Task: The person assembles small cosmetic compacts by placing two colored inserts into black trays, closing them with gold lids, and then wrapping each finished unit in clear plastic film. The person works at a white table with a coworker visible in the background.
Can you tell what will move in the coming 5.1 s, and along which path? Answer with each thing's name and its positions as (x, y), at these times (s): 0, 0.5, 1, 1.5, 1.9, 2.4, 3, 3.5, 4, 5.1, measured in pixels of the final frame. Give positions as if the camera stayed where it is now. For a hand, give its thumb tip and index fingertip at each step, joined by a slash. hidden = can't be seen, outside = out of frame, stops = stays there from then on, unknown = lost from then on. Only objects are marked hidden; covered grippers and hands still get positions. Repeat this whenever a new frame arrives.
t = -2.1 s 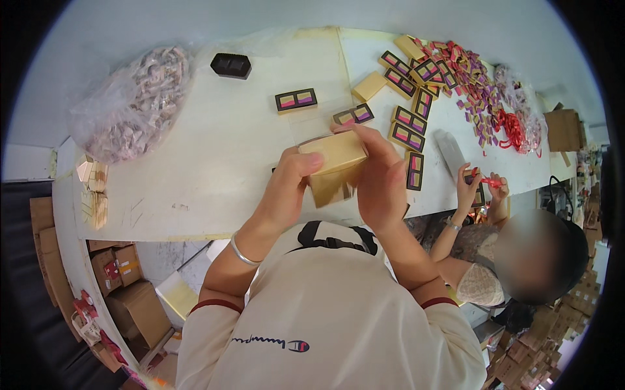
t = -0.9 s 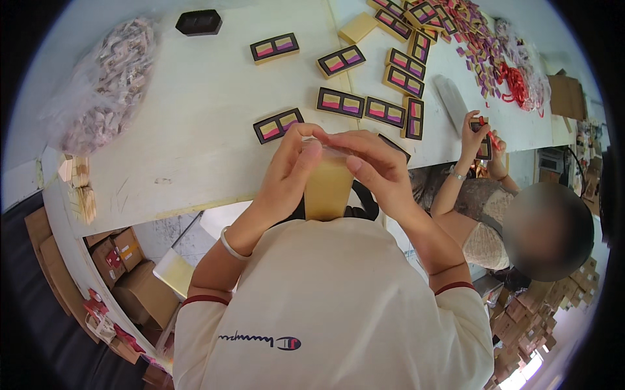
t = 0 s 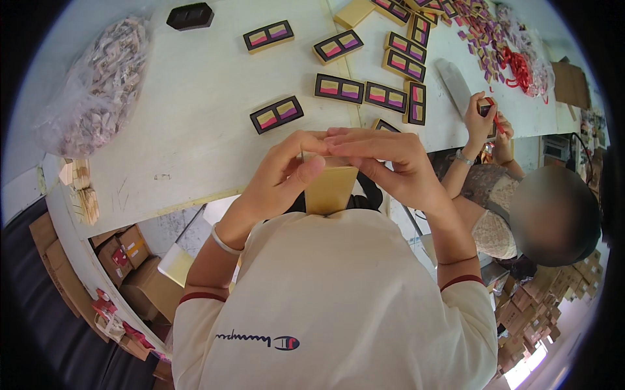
gold box with black tray and pink and purple inserts: (330, 185) (326, 185) (325, 137) (331, 85) (354, 79) (374, 16) (454, 66) (484, 68) stops
gold box with black tray and pink and purple inserts: (276, 114) (276, 114) (276, 114) (276, 114) (276, 114) (276, 114) (276, 114) (276, 114) (286, 116) (245, 124)
clear plastic sleeve: hidden hidden hidden hidden hidden hidden hidden (454, 88) (452, 91) (331, 90)
left hand: (326, 165)/(332, 148) (325, 172)/(325, 160) (330, 161)/(329, 143) (304, 103)/(293, 68) (333, 74)/(325, 62) (286, 143)/(287, 111) (294, 139)/(299, 111) (292, 134)/(290, 104) (288, 132)/(285, 102) (242, 103)/(235, 93)
right hand: (357, 158)/(336, 146) (350, 175)/(333, 161) (363, 149)/(351, 120) (351, 110)/(354, 85) (377, 71)/(366, 79) (387, 8)/(386, 20) (474, 78)/(461, 80) (441, 82)/(455, 79) (442, 90)/(447, 85) (357, 73)/(354, 60)

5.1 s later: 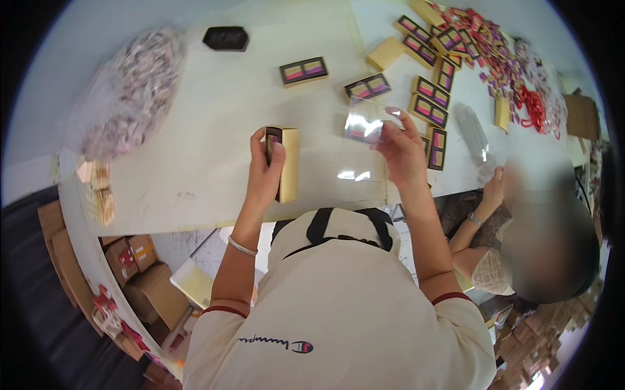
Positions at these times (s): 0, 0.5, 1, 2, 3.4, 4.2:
gold box with black tray and pink and purple inserts: (282, 164) (274, 208) (277, 166) (283, 176) stops
clear plastic sleeve: (364, 139) (369, 121) (331, 150) (315, 154) (308, 175) (306, 132)
left hand: (281, 143)/(272, 129) (283, 195)/(284, 175) (291, 157)/(277, 140) (322, 205)/(327, 129) (314, 201)/(300, 134) (308, 144)/(307, 97)
right hand: (389, 125)/(387, 111) (376, 125)/(378, 114) (355, 117)/(349, 99) (319, 161)/(309, 130) (370, 191)/(343, 169) (354, 129)/(348, 91)

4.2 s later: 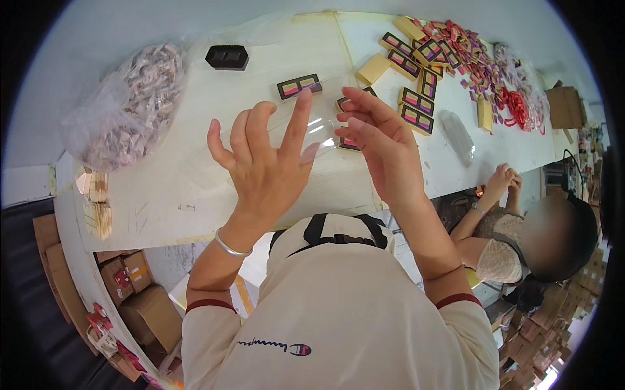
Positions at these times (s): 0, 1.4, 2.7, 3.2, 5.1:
clear plastic sleeve: (311, 127) (339, 161) (351, 197) (351, 192) (350, 178)
left hand: (309, 144)/(312, 96) (359, 170)/(340, 123) (362, 199)/(338, 166) (347, 183)/(333, 165) (347, 184)/(341, 164)
right hand: (351, 122)/(344, 93) (364, 143)/(410, 78) (373, 164)/(359, 177) (379, 158)/(364, 132) (368, 189)/(352, 152)

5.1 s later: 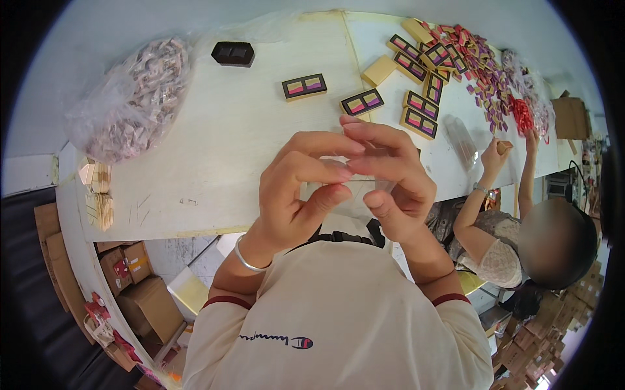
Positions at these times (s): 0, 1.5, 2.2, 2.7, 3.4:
clear plastic sleeve: (347, 185) (346, 196) (331, 155) (336, 164) (316, 188)
left hand: (343, 191)/(338, 171) (332, 209)/(365, 150) (310, 160)/(310, 90) (293, 181)/(332, 106) (333, 217)/(325, 96)
right hand: (364, 197)/(350, 161) (366, 177)/(334, 126) (354, 134)/(317, 91) (359, 179)/(365, 104) (359, 205)/(323, 148)

